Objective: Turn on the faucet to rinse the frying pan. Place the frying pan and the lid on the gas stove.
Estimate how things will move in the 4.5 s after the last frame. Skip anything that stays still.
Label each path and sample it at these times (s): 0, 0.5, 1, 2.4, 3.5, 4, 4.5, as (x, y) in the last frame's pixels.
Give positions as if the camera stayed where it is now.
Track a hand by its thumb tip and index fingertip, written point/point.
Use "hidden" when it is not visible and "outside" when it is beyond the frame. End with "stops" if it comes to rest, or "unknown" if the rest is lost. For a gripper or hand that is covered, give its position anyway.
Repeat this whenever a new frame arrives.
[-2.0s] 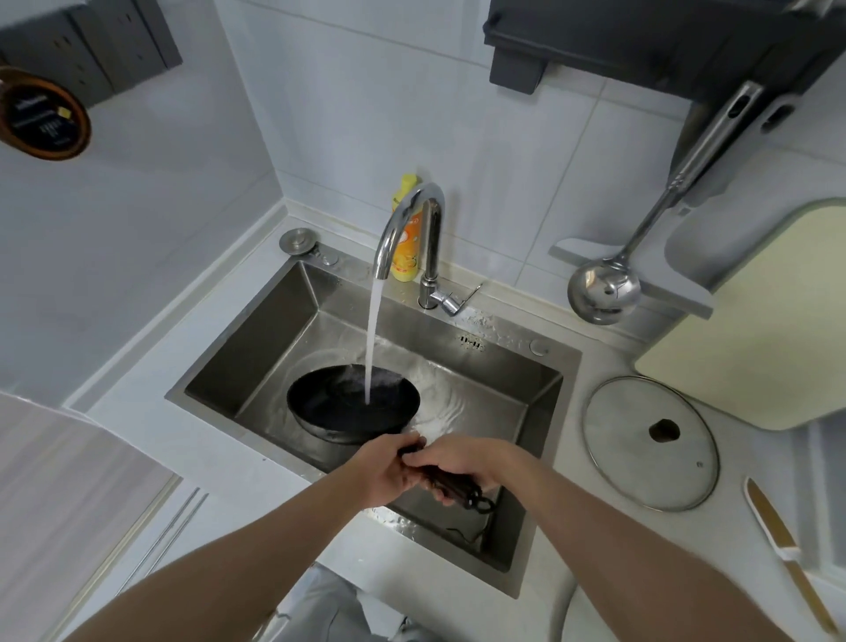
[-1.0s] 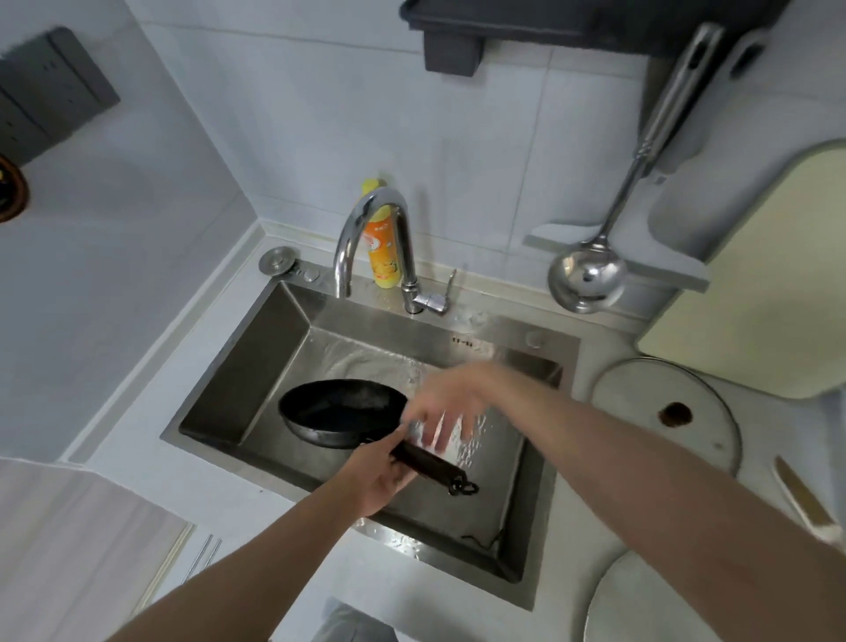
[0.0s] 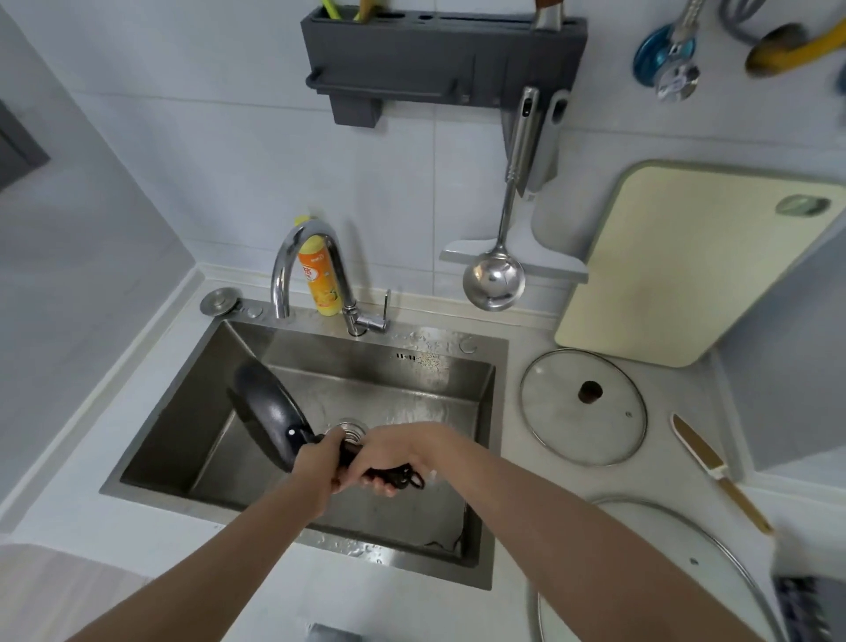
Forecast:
small black frying pan with dark handle: (271, 413) (320, 414) (395, 423) (224, 552) hidden hidden hidden
small glass lid with dark knob: (583, 405) (583, 405) (584, 403) (355, 495) hidden hidden hidden
left hand: (342, 433)/(347, 446) (376, 438)/(377, 443) (379, 421)/(383, 429) (267, 509)/(259, 524) unknown
right hand: (346, 483)/(350, 485) (359, 459)/(368, 473) (577, 398)/(584, 376) (400, 468)/(402, 461) unknown

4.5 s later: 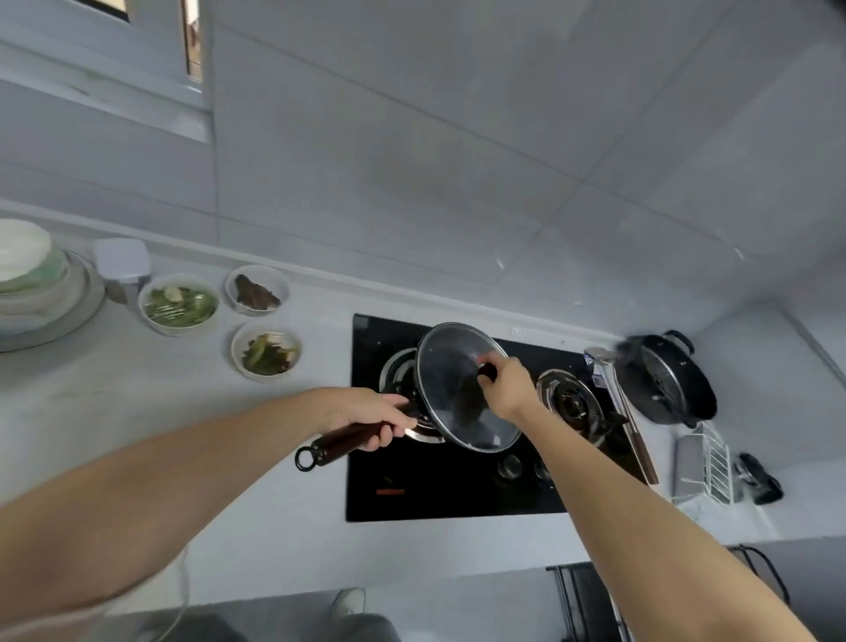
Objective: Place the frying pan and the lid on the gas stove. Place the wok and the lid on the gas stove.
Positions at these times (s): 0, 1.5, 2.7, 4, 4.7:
small black frying pan with dark handle: (460, 392) (411, 378) stops
small glass lid with dark knob: (471, 387) (428, 361) stops
left hand: (414, 430)/(415, 418) (126, 362)/(141, 350) outside outside outside
right hand: (484, 378)/(476, 367) (142, 379)/(143, 388) outside outside outside

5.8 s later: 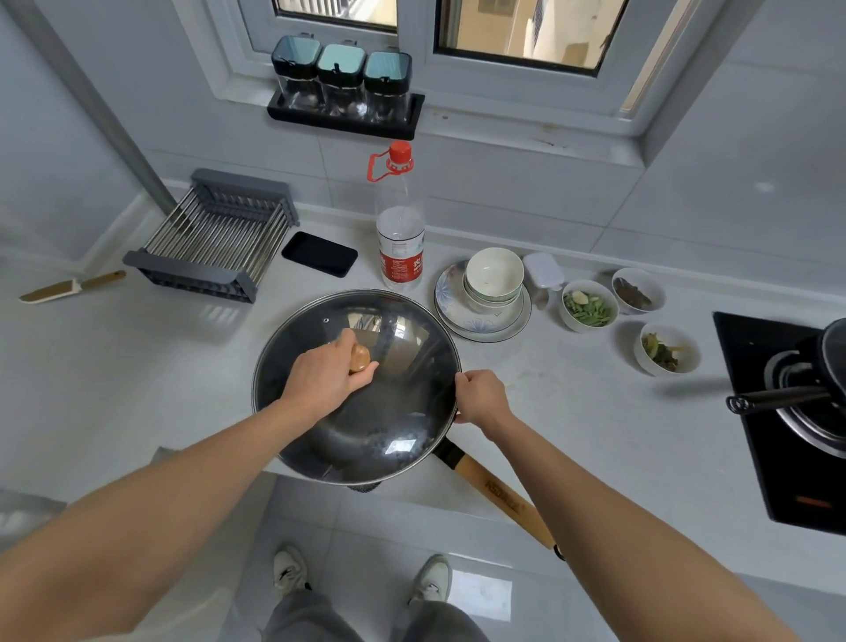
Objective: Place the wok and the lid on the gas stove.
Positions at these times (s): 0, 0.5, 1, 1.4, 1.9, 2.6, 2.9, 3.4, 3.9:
large glass lid with wooden knob: (357, 385) (361, 387) (335, 397) (305, 427) (409, 535) hidden outside outside outside
large black wok with wooden handle: (357, 390) (357, 390) (339, 399) (314, 424) (412, 518) hidden outside outside outside
left hand: (375, 363)/(350, 352) (420, 369)/(384, 351) (443, 471)/(437, 494) (409, 531)/(411, 538) outside unknown
right hand: (463, 381)/(457, 402) (455, 417)/(460, 453) (424, 553)/(430, 561) (384, 600)/(393, 612) outside outside outside outside outside

